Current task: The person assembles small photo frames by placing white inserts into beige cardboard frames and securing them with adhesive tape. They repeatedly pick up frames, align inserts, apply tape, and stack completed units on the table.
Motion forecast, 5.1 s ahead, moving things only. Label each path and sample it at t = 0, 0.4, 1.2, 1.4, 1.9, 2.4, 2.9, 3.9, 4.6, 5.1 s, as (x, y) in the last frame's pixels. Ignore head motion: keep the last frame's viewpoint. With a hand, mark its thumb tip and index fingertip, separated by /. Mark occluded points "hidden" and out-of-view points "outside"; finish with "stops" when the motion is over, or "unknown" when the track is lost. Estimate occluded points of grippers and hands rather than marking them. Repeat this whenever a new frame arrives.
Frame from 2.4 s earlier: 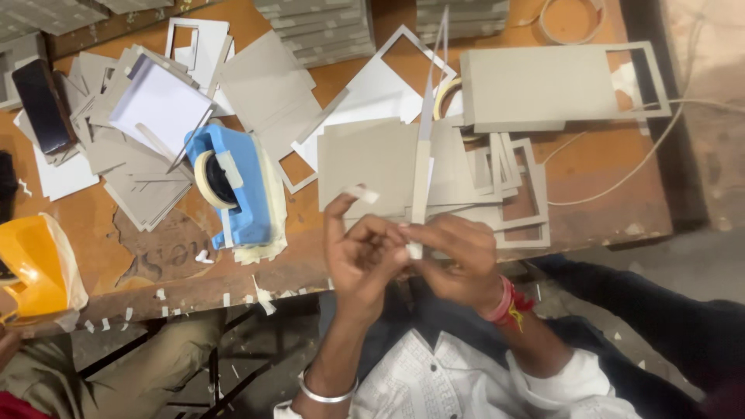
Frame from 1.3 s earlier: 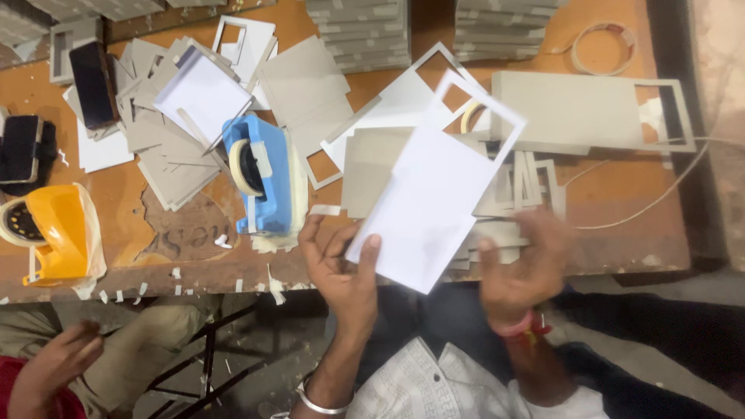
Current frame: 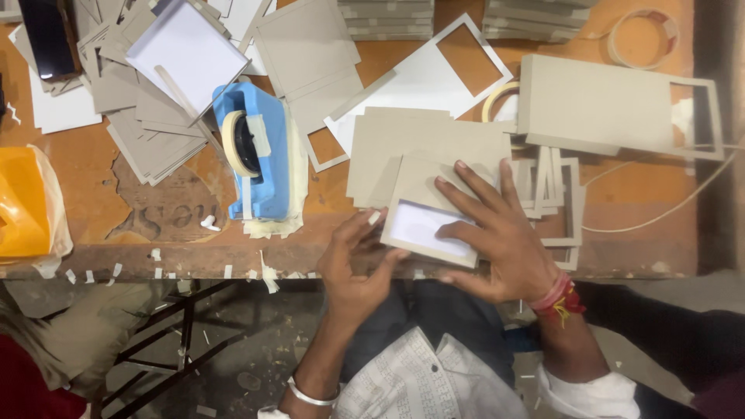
beige cardboard frame with white interior: (442, 212) (445, 202) (449, 202) (448, 201) (447, 200) (444, 198) (447, 195) (461, 224) (434, 195) (432, 196)
small strip of masking tape: (375, 218) (381, 208) (391, 216) (376, 214) (366, 205) (412, 245) hidden hidden (396, 170) (394, 175)
left hand: (404, 248)/(370, 209) (409, 239)/(376, 201) (409, 240)/(380, 209) (408, 241)/(369, 209) (405, 240)/(357, 205) (411, 248)/(413, 257) (412, 240)/(413, 249) (426, 268)/(419, 266) (405, 246)/(403, 218) (397, 235)/(398, 220)
right hand: (441, 265)/(444, 239) (439, 254)/(441, 235) (440, 249)/(442, 235) (436, 250)/(440, 236) (434, 250)/(437, 237) (433, 249)/(434, 237) (434, 241)/(435, 231) (435, 273)/(442, 263) (440, 257)/(448, 178) (450, 247)/(444, 192)

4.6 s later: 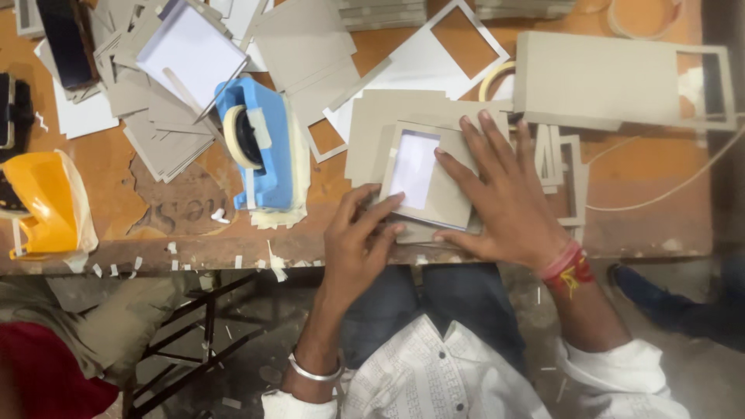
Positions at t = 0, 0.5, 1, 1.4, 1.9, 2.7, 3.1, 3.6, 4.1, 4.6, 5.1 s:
beige cardboard frame with white interior: (430, 176) (429, 178) (430, 177) (428, 177) (433, 178) (424, 184) (415, 189) (417, 217) (414, 245) (424, 144) (442, 191)
small strip of masking tape: (392, 152) (392, 159) (393, 158) (392, 158) (396, 157) (387, 161) (378, 165) hidden hidden hidden hidden
small strip of masking tape: hidden hidden hidden hidden hidden (224, 232) (378, 214) (363, 262) (305, 182) (316, 188) (357, 183)
left hand: (403, 227)/(400, 198) (396, 217)/(396, 202) (389, 213)/(398, 200) (343, 224)/(337, 210) (256, 190)/(258, 190) (271, 229)/(226, 219) (417, 236)/(381, 213) (422, 260)/(363, 245) (375, 230)/(307, 194) (385, 223)/(316, 196) (392, 217)/(358, 180)
right hand: (438, 237)/(442, 158) (447, 227)/(440, 173) (454, 227)/(441, 180) (453, 225)/(442, 183) (457, 226)/(447, 187) (444, 231)/(434, 188) (430, 237)/(425, 194) (448, 266)/(434, 217) (462, 276)/(438, 240) (440, 206)/(444, 170) (440, 243)/(441, 222)

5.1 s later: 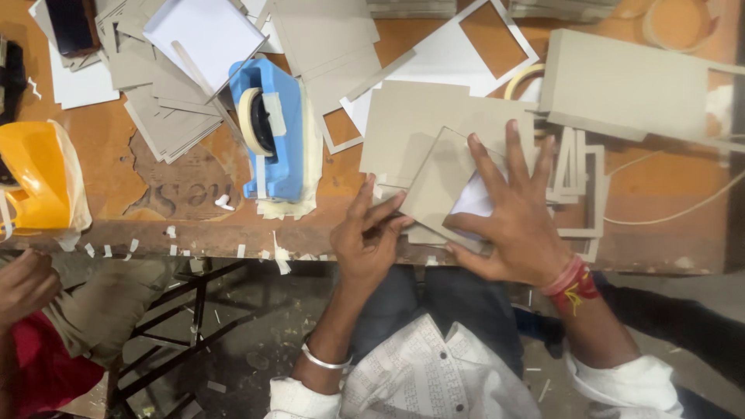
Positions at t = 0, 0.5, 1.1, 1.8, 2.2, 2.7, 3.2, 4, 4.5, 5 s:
beige cardboard frame with white interior: (459, 191) (455, 177) (458, 180) (456, 179) (454, 190) (452, 189) (439, 282) (456, 202) (487, 162) hidden
small strip of masking tape: (368, 178) (372, 183) (359, 196) (361, 199) (393, 252) (426, 223) (437, 323) (428, 233) (464, 205) hidden
left hand: (403, 215)/(370, 176) (404, 211)/(364, 178) (408, 218)/(353, 194) (403, 225)/(365, 203) (393, 247)/(394, 237) (427, 224)/(393, 185) (419, 321)/(347, 280) (408, 245)/(361, 201) (359, 209)/(348, 199) (364, 206)/(359, 203)
right hand: (453, 246)/(456, 224) (459, 231)/(471, 207) (457, 229)/(472, 195) (450, 232)/(470, 206) (450, 241)/(466, 213) (451, 237)/(466, 210) (458, 338)/(466, 316) (449, 258)/(467, 233) (503, 201)/(503, 200) (582, 69)/(634, 11)

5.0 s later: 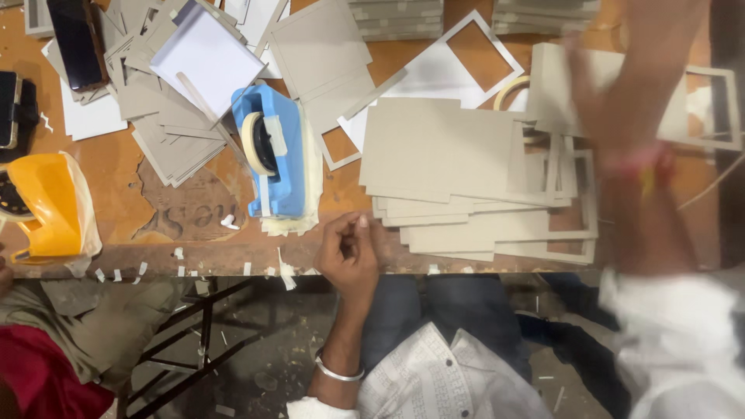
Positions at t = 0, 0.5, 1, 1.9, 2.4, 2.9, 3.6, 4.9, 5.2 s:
beige cardboard frame with white interior: (460, 151) (460, 151) (445, 197) (493, 327) (474, 212) (490, 174) (480, 153) (486, 152) (480, 145)
small strip of masking tape: hidden hidden hidden hidden hidden hidden hidden (220, 180) (236, 242)
left hand: (362, 217)/(358, 214) (367, 218)/(362, 215) (372, 241)/(347, 213) (455, 338)/(452, 318) (462, 285)/(467, 282) (453, 261)/(455, 256) (440, 235)/(446, 232) (264, 199)/(221, 180) (280, 236)/(236, 232)
right hand: (556, 81)/(596, 30) (504, 207)/(501, 193) (473, 257)/(483, 250) (487, 350)/(517, 328) (520, 284)/(542, 224) (461, 288)/(526, 218) (433, 239)/(444, 195) (440, 229)/(450, 187) (439, 230)/(450, 188)

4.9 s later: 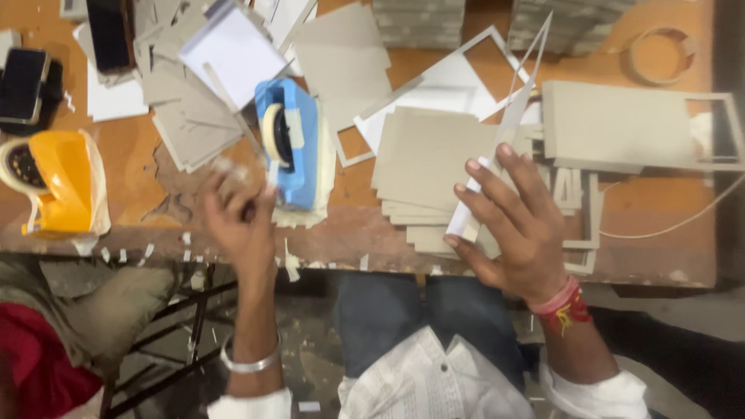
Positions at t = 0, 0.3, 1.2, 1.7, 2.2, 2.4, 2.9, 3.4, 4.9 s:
beige cardboard frame with white interior: (497, 151) (491, 144) (491, 155) (485, 149) (514, 153) (509, 146) (484, 153) (498, 148) (503, 131)
small strip of masking tape: (229, 169) (242, 231) (402, 208) (403, 191) (385, 206) (379, 228) (381, 205) (391, 220) (461, 231)
left hand: (272, 190)/(230, 170) (286, 228)/(243, 222) (455, 237)/(410, 211) (451, 234)/(411, 182) (412, 235)/(392, 206) (400, 245)/(381, 226) (443, 237)/(387, 194) (454, 243)/(396, 199) (445, 235)/(436, 192)
right hand: (446, 227)/(459, 185) (446, 227)/(459, 185) (455, 229)/(450, 189) (453, 246)/(448, 184) (470, 237)/(504, 213) (463, 241)/(487, 221) (456, 231)/(466, 229) (450, 234)/(459, 229) (478, 261)/(472, 213)

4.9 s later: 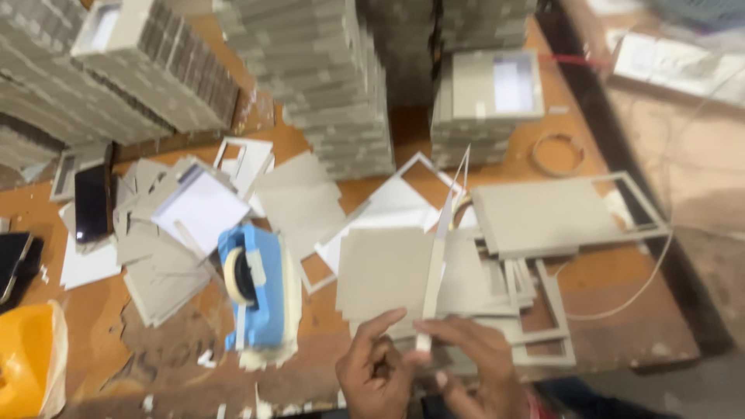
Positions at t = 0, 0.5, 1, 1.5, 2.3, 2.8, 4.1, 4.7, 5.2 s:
beige cardboard frame with white interior: (441, 250) (449, 248) (446, 245) (453, 276) (416, 297) (424, 287) stops
small strip of masking tape: hidden hidden hidden hidden hidden hidden (207, 333) (297, 346) (368, 304)
left hand: (413, 347)/(398, 307) (417, 339)/(369, 289) (429, 320)/(399, 281) (397, 320)/(387, 297) (390, 302)/(375, 277) (384, 319)/(384, 305) (228, 341)/(215, 337) (331, 355)/(295, 344) (405, 327)/(366, 299)
right hand: (439, 372)/(424, 326) (424, 347)/(430, 313) (436, 322)/(435, 289) (470, 325)/(503, 288) (415, 342)/(417, 320) (427, 336)/(431, 322) stops

